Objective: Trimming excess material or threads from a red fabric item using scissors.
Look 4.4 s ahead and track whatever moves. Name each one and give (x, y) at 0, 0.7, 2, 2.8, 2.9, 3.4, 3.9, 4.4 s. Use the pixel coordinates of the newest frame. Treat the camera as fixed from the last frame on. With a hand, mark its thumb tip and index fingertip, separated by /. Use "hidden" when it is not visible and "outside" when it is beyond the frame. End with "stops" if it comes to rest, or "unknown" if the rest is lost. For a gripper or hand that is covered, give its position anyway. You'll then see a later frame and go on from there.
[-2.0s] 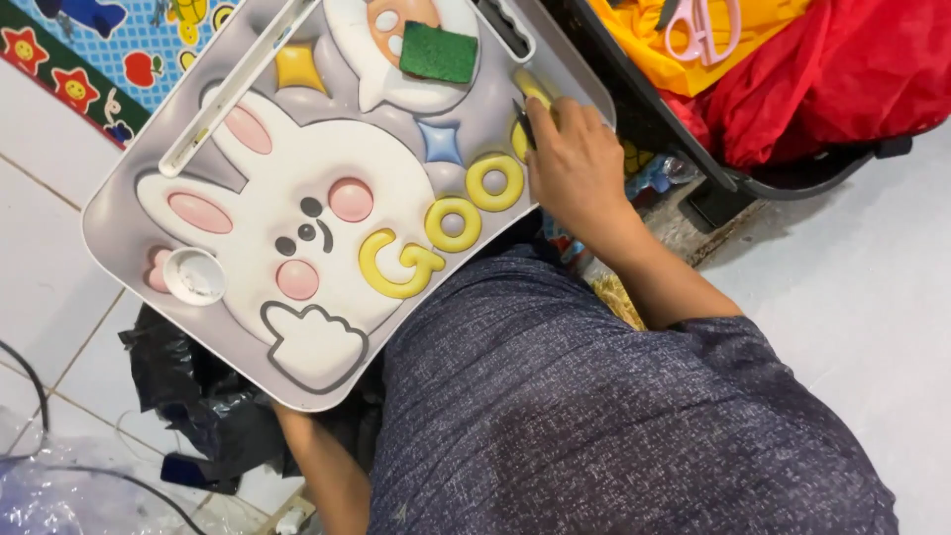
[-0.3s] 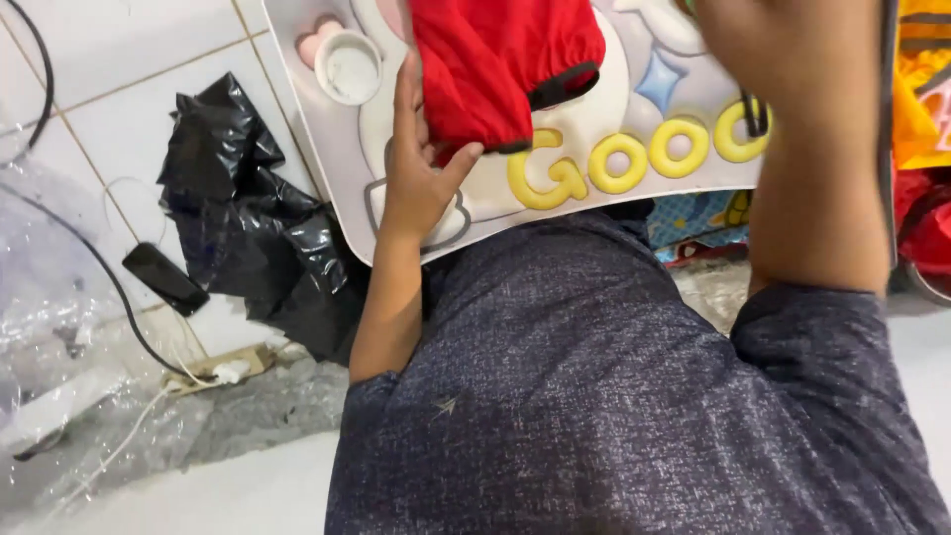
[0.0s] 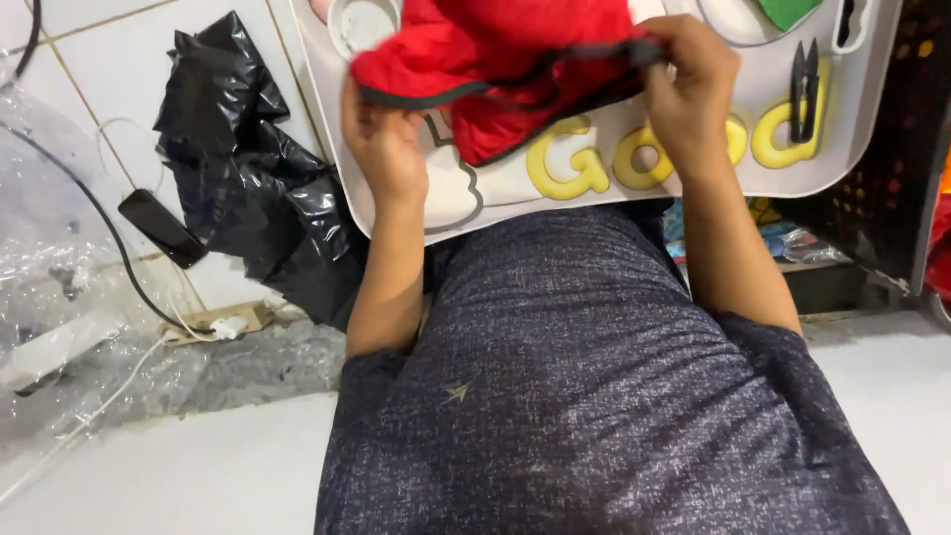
red fabric cover with black elastic trim: (498, 67) (478, 70) (449, 53) (464, 47) (464, 46) (468, 49) (462, 36) (471, 36)
left hand: (393, 90)/(371, 53) (268, 96)/(199, 77) (526, 66)/(518, 51) (562, 93)/(534, 42) (561, 93)/(539, 45) (577, 88)/(536, 25) stops
right hand: (645, 57)/(639, 35) (659, 56)/(690, 15) (601, 104)/(611, 78) (596, 114)/(623, 93) (607, 107)/(628, 79) (605, 95)/(629, 68) (615, 75)/(625, 78) (619, 70)/(626, 65)

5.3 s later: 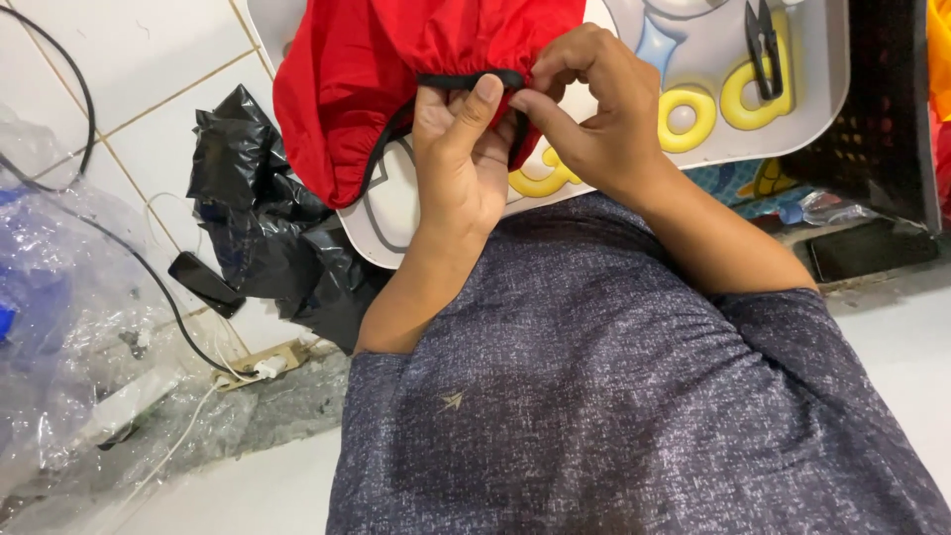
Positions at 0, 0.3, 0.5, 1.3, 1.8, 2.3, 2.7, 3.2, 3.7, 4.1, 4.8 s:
red fabric cover with black elastic trim: (409, 71) (405, 74) (406, 74) (415, 82) (403, 84) (401, 100) (407, 94) (419, 83) (421, 101) (430, 101) (439, 107)
black thread snips: (764, 49) (764, 49) (764, 49) (764, 49) (764, 49) (764, 49) (764, 49) (764, 49) (764, 49) (764, 49) (731, 42)
left hand: (486, 90)/(468, 61) (462, 89)/(442, 60) (458, 90)/(441, 64) (513, 111)/(469, 96) (471, 101)/(461, 75) (482, 96)/(468, 70) (497, 98)/(502, 77) (502, 101)/(504, 75) (516, 114)/(515, 52) (509, 122)/(508, 56) (485, 79)/(469, 50)
right hand: (517, 93)/(542, 77) (539, 93)/(576, 60) (548, 95)/(587, 57) (552, 68)/(566, 59) (541, 82)/(530, 72) (549, 78)/(562, 69) (548, 82)/(554, 71) (550, 82)/(542, 68) (532, 84)/(524, 75) (520, 82)/(515, 74) (726, 59)/(752, 43)

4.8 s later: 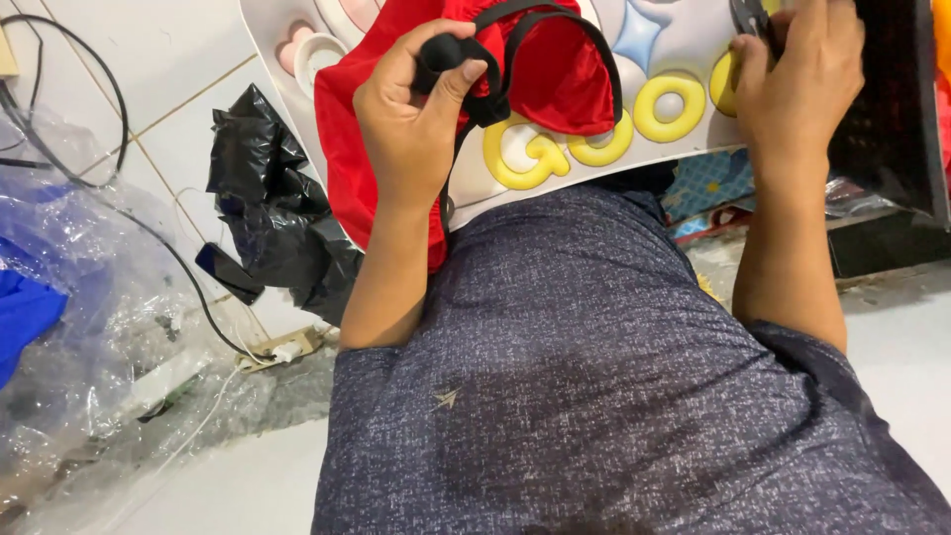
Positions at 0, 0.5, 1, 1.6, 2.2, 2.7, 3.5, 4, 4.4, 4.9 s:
red fabric cover with black elastic trim: (438, 97) (440, 95) (423, 92) (425, 93) (423, 99) (418, 105) (423, 91) (415, 93) (429, 89) (411, 115)
black thread snips: (753, 21) (638, 60) (542, 83) (549, 84) (544, 92) (559, 101) (581, 80) (551, 86) (566, 52) (495, 46)
left hand: (485, 66)/(468, 37) (495, 70)/(486, 49) (506, 85)/(505, 60) (508, 91)/(509, 62) (506, 105)/(514, 71) (514, 104)/(502, 58) (518, 111)/(513, 62) (516, 107)/(509, 60) (542, 130)/(546, 101) (528, 119)/(519, 79)
right hand: (751, 39)/(779, 21) (635, 72)/(654, 28) (557, 100)/(561, 58) (562, 96)/(571, 66) (563, 99)/(571, 71) (570, 116)/(589, 74) (595, 106)/(609, 69) (600, 103)/(610, 51) (579, 89)/(601, 17) (575, 63)/(583, 11)

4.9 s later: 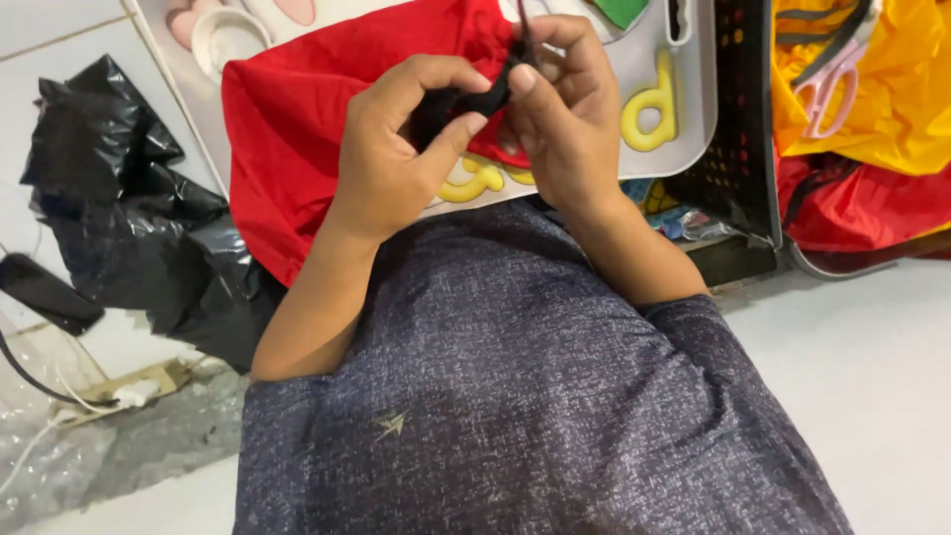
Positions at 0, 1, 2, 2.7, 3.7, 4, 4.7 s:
red fabric cover with black elastic trim: (349, 104) (312, 130) (316, 131) (306, 126) (338, 118) (356, 117) (368, 112)
black thread snips: (525, 45) (531, 100) (528, 111) (532, 111) (538, 111) (503, 115) (501, 114)
left hand: (477, 126)/(478, 85) (451, 112)/(446, 58) (456, 103)/(439, 78) (452, 103)/(441, 75) (458, 110)/(449, 87) (455, 125)/(457, 97) (456, 117)/(458, 93)
right hand: (522, 79)/(531, 34) (513, 117)/(533, 76) (520, 119)/(530, 81) (518, 130)/(534, 93) (529, 124)/(547, 91) (498, 131)/(511, 97) (505, 129)/(516, 100)

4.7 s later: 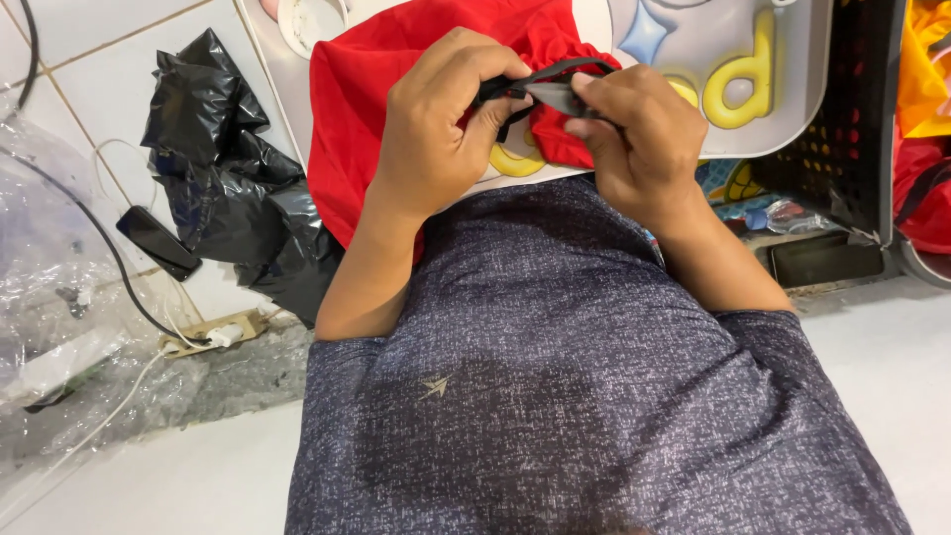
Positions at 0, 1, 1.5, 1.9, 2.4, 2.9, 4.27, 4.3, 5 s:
red fabric cover with black elastic trim: (434, 97) (441, 93) (442, 94) (441, 109) (448, 118) (437, 113) (423, 104) stops
black thread snips: (568, 98) (573, 103) (627, 81) (590, 95) (616, 57) (620, 62) (559, 103) stops
left hand: (520, 102)/(522, 77) (511, 102)/(503, 41) (512, 109)/(502, 57) (527, 117)/(513, 77) (515, 111)/(527, 98) (523, 101)/(509, 80) (501, 94)/(503, 76) (500, 93)/(501, 76) (499, 88)/(509, 73)
right hand: (571, 114)/(584, 84) (574, 113)/(590, 89) (610, 103)/(636, 61) (574, 96)/(560, 82) (584, 69)/(587, 86) (584, 72)/(582, 80) (559, 115)/(568, 77) stops

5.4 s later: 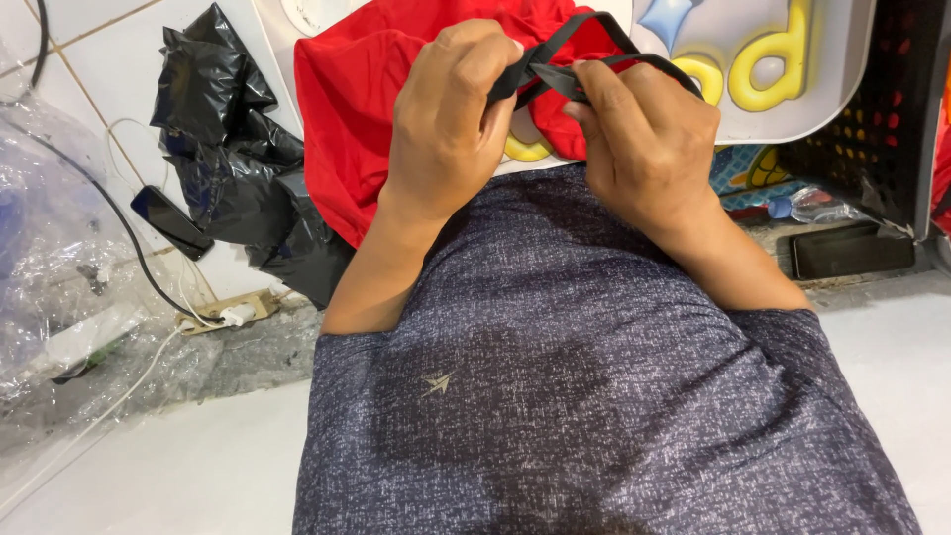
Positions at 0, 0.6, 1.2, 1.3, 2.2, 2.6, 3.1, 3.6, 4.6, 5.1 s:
black thread snips: (572, 85) (633, 47) (656, 26) (649, 29) (606, 99) (578, 115) (570, 116) (592, 116) (582, 121) (599, 77)
left hand: (510, 75)/(516, 48) (550, 100)/(529, 46) (564, 129)/(573, 57) (566, 123)/(569, 66) (527, 94)/(499, 71) (517, 98)/(504, 82) (517, 90)/(504, 97) (513, 92)/(501, 98) (494, 99)/(482, 89) (537, 128)/(486, 61)
right hand: (574, 94)/(580, 62) (565, 81)/(611, 29) (583, 83)/(627, 47) (580, 90)/(620, 55) (603, 123)/(616, 70) (575, 132)/(586, 87) (571, 137)/(578, 94) (580, 141)/(589, 96) (576, 138)/(582, 102) (564, 98)/(589, 53)

